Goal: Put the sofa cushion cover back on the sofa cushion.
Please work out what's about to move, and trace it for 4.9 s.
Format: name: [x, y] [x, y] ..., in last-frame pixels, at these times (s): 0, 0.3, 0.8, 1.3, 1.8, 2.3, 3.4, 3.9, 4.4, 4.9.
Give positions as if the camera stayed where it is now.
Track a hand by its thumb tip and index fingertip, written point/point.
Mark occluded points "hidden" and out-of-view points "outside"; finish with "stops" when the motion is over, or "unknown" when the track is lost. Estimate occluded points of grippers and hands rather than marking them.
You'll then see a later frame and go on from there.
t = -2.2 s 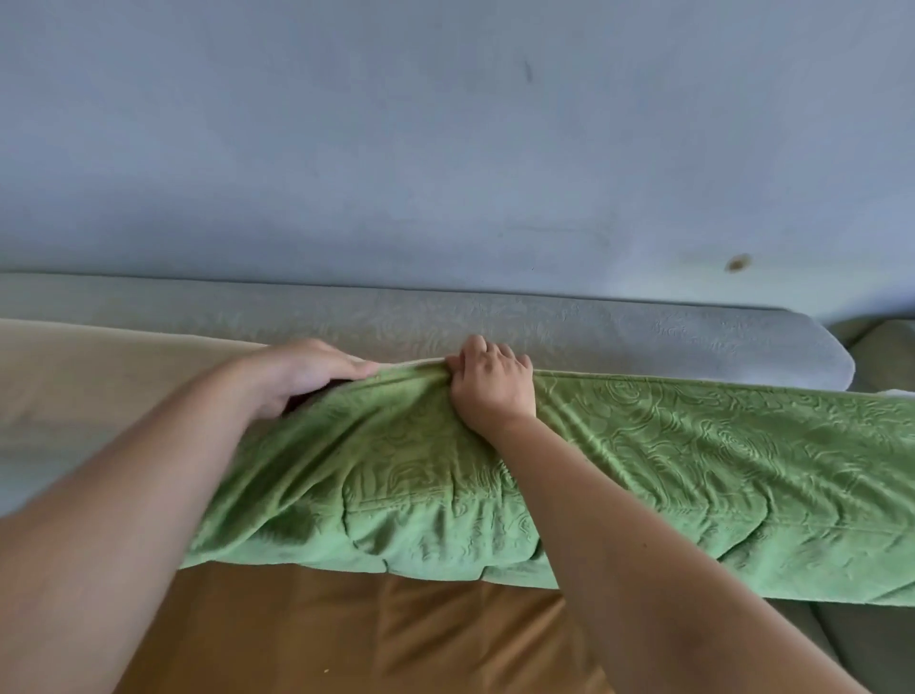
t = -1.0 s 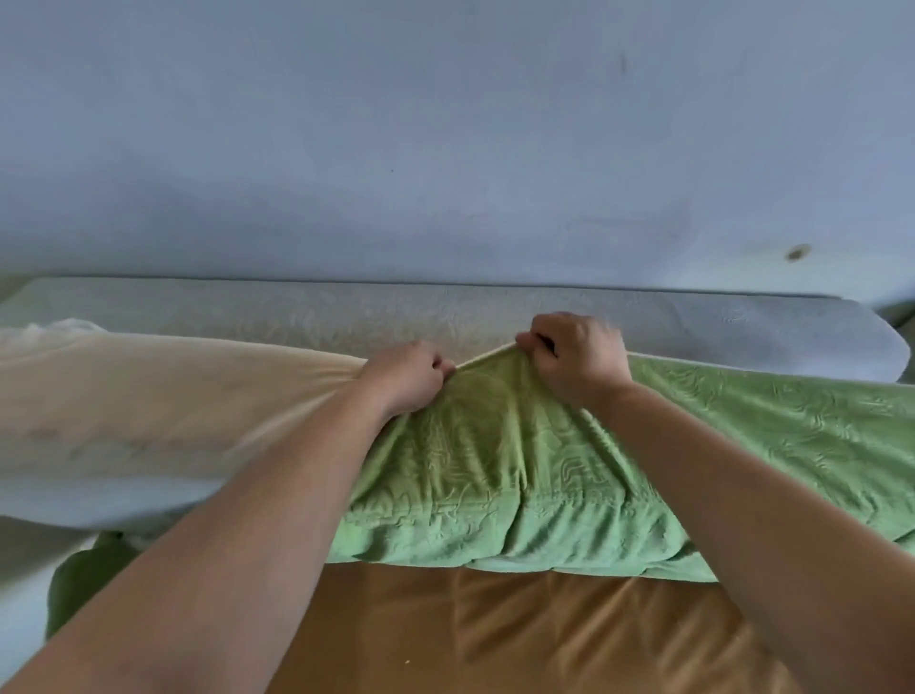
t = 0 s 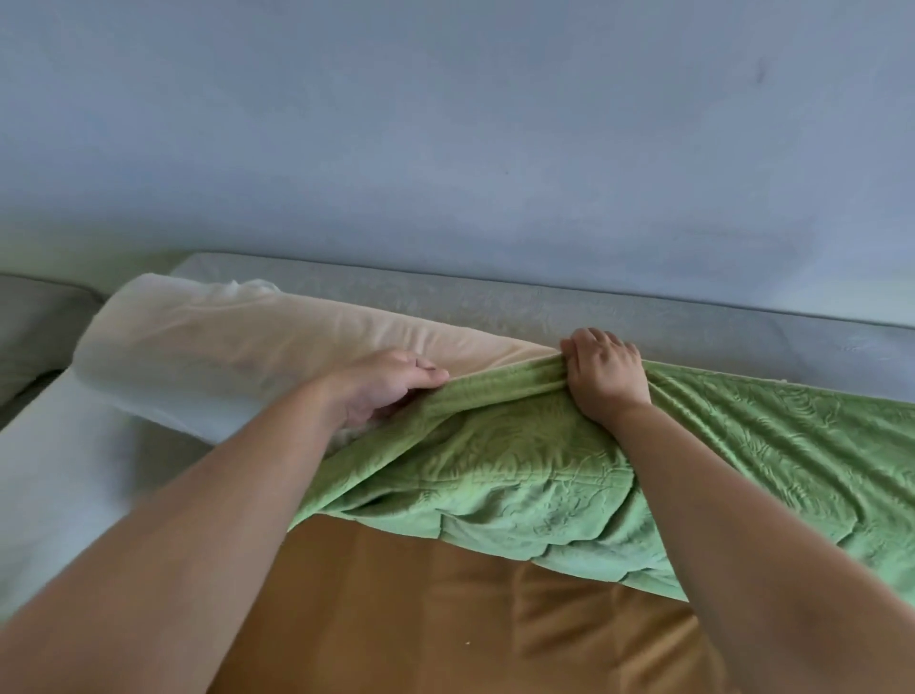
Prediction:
green cushion cover with peach backing: [558, 465] [519, 470] [511, 458] [477, 427] [451, 434] [440, 454] [257, 412] [203, 412] [196, 428] [217, 422]
cream tufted sofa cushion: [300, 351] [328, 356] [206, 327] [192, 315] [194, 316] [204, 336] [379, 327] [327, 310] [337, 311] [257, 339]
left hand: [449, 379]/[451, 397] [343, 406]/[341, 430] [373, 300]/[345, 322] [374, 319]/[364, 323] [350, 337]/[338, 355] [299, 371]/[250, 392] [236, 338]/[202, 355] [238, 332]/[197, 338] [218, 354]/[165, 366] [151, 363]/[125, 373]
right hand: [568, 342]/[571, 355] [566, 345]/[572, 362] [535, 368]/[562, 397] [468, 326]/[472, 334] [465, 330]/[474, 343] [456, 339]/[468, 352] [300, 295]/[318, 275] [126, 317]/[166, 253] [159, 339]/[145, 293] [174, 330]/[169, 273]

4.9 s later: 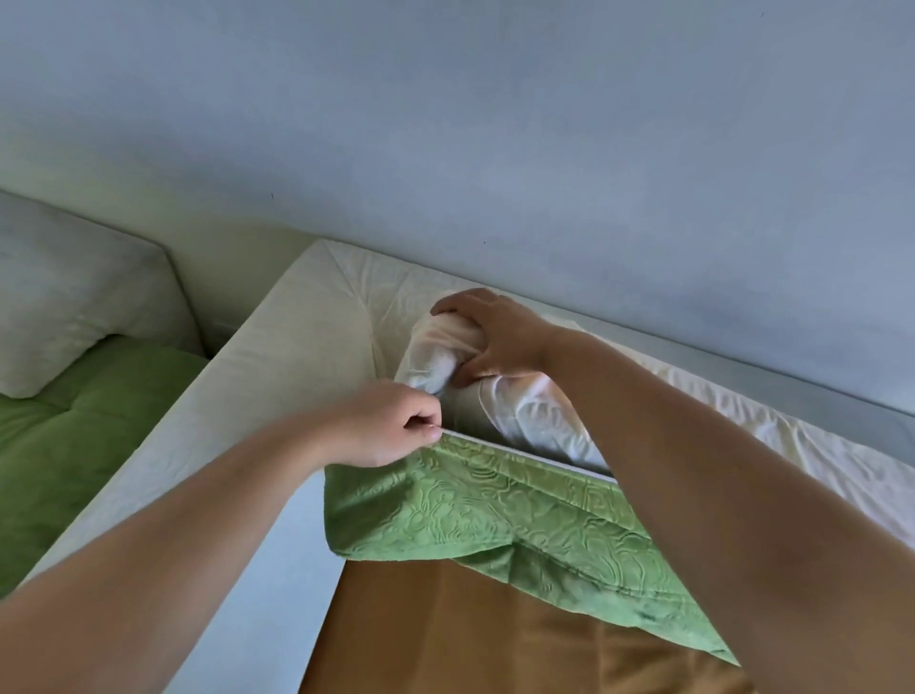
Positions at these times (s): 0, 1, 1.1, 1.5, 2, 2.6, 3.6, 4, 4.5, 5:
green cushion cover with peach backing: [572, 537] [580, 507] [582, 512] [566, 505] [580, 559] [584, 538] [603, 522] [589, 541] [563, 652] outside
cream tufted sofa cushion: [550, 415] [699, 405] [702, 407] [705, 411] [724, 480] [732, 484] [867, 513] [878, 561] outside outside
left hand: [444, 431]/[429, 446] [490, 345]/[480, 339] [494, 347]/[485, 348] [497, 363]/[484, 380] [539, 377]/[524, 377] [497, 358]/[445, 363] [606, 420]/[537, 436] [644, 518]/[568, 426] outside/[513, 636] outside
right hand: [448, 386]/[430, 309] [560, 376]/[576, 387] [568, 368]/[577, 384] [559, 344]/[566, 360] [539, 410]/[543, 443] [558, 398]/[577, 430] [686, 414]/[706, 454] [674, 447]/[674, 472] [651, 651]/[647, 653] outside

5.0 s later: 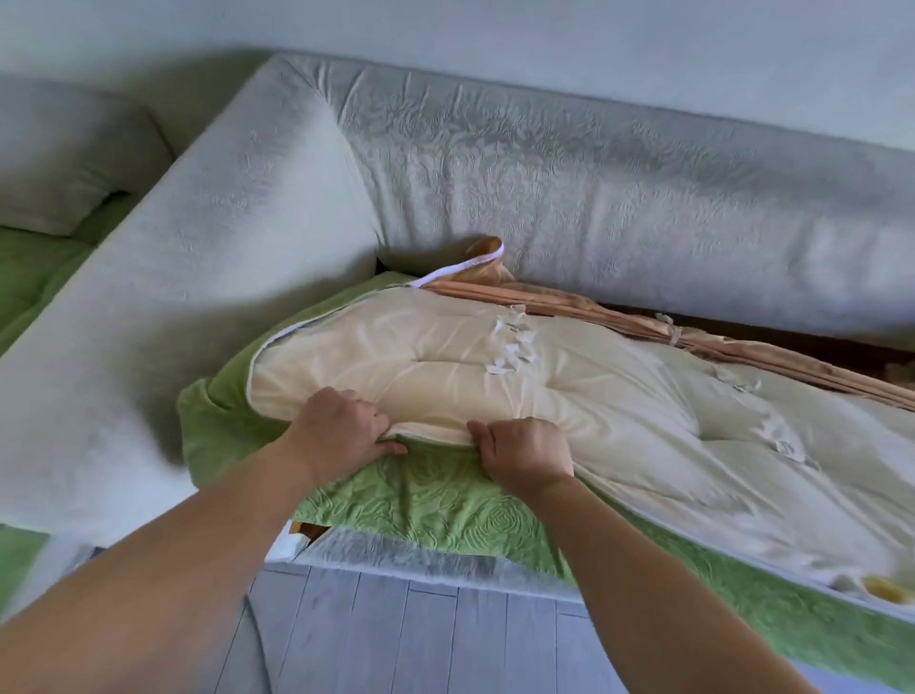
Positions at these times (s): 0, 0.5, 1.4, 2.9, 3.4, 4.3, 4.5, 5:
green cushion cover with peach backing: [493, 508] [421, 606] [286, 440] [662, 373] [662, 373] [678, 380] [693, 378] [703, 440]
cream tufted sofa cushion: [608, 408] [577, 472] [572, 476] [632, 525] stops
left hand: [415, 438]/[366, 432] [345, 612]/[338, 594] [379, 630]/[365, 617] [762, 375]/[744, 367] [706, 376]/[693, 377] [655, 373]/[653, 371] [672, 384]/[672, 386] [684, 498]/[661, 506]
right hand: [472, 407]/[490, 434] [421, 570]/[437, 579] [420, 619]/[434, 624] [854, 427]/[841, 405] [800, 407]/[794, 402] [733, 387]/[721, 388] [746, 378]/[739, 382] [744, 512]/[730, 508]

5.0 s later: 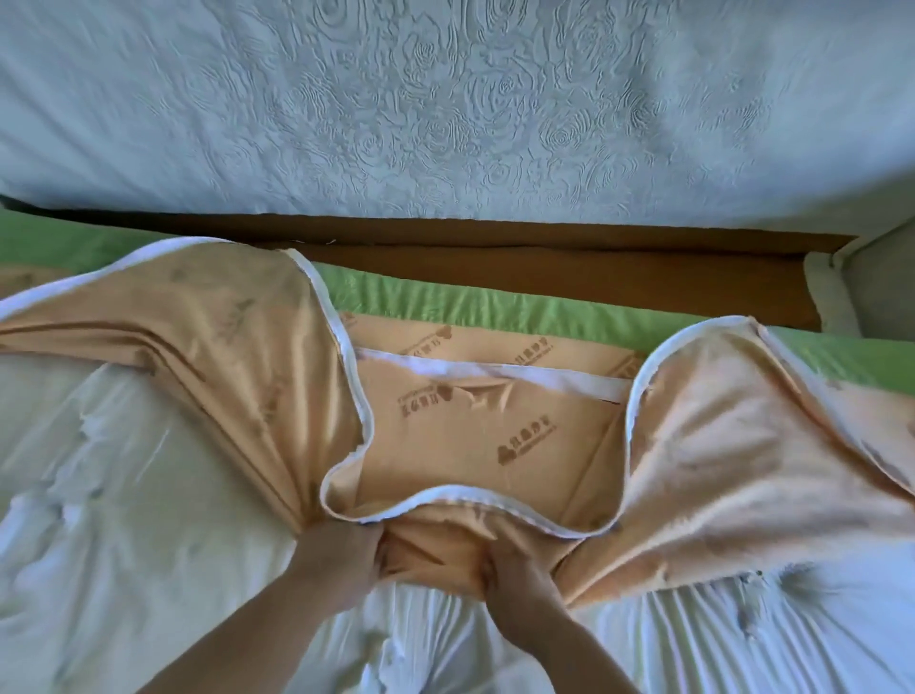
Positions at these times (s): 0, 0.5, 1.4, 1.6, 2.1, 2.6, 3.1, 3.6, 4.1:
green cushion cover with peach backing: [472, 429] [473, 414] [490, 480] [483, 503] [478, 497] [486, 472] [484, 493] [477, 485] [482, 475]
left hand: [382, 553]/[359, 561] [409, 498]/[416, 407] outside outside outside outside outside outside outside
right hand: [484, 557]/[482, 541] [524, 501]/[535, 439] outside outside outside outside outside outside outside/[705, 688]

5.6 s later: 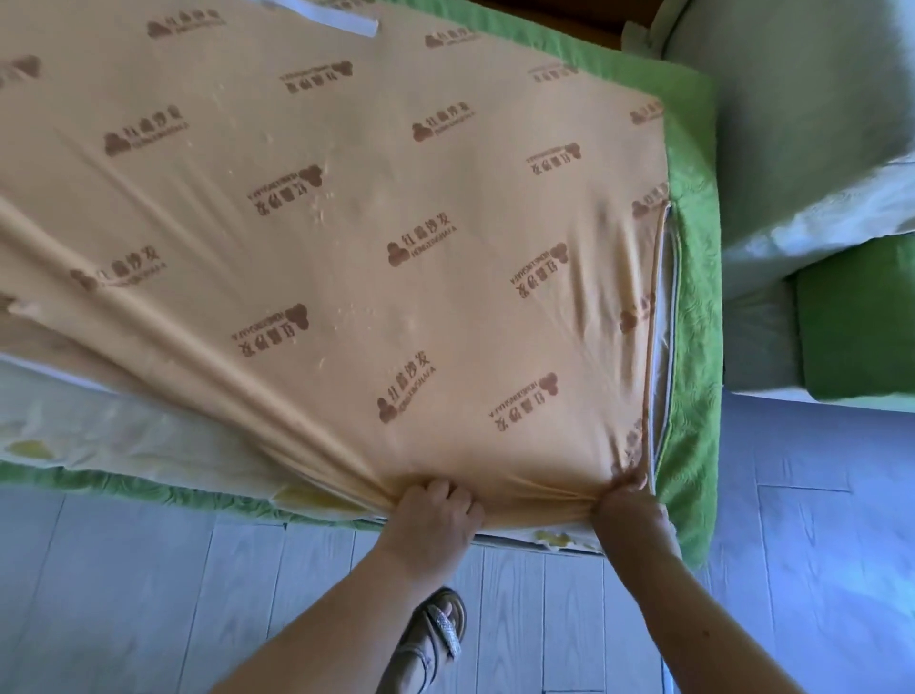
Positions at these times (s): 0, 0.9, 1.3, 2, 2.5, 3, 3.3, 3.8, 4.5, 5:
green cushion cover with peach backing: [372, 258] [213, 176] [213, 176] [213, 176] [213, 176] [159, 143] [170, 145] outside outside outside
left hand: [438, 556]/[455, 541] outside unknown
right hand: [648, 510]/[657, 506] outside unknown

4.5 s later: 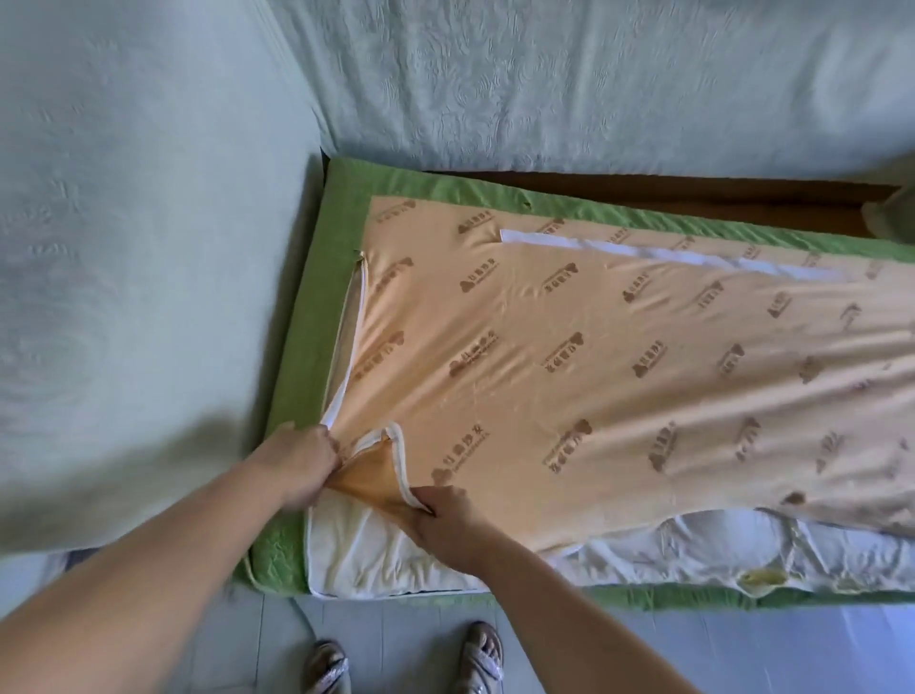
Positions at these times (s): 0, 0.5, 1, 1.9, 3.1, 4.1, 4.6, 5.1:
green cushion cover with peach backing: [586, 379] [559, 376] [560, 378] [564, 374] [585, 394] [699, 365] stops
left hand: [328, 465]/[335, 459] [309, 530]/[339, 526] [358, 504]/[317, 486] [488, 552]/[484, 522] [662, 534]/[646, 515] outside outside outside
right hand: [403, 505]/[416, 531] [378, 581]/[348, 558] [394, 598]/[345, 553] [584, 536]/[578, 500] [776, 543]/[753, 499] outside outside outside

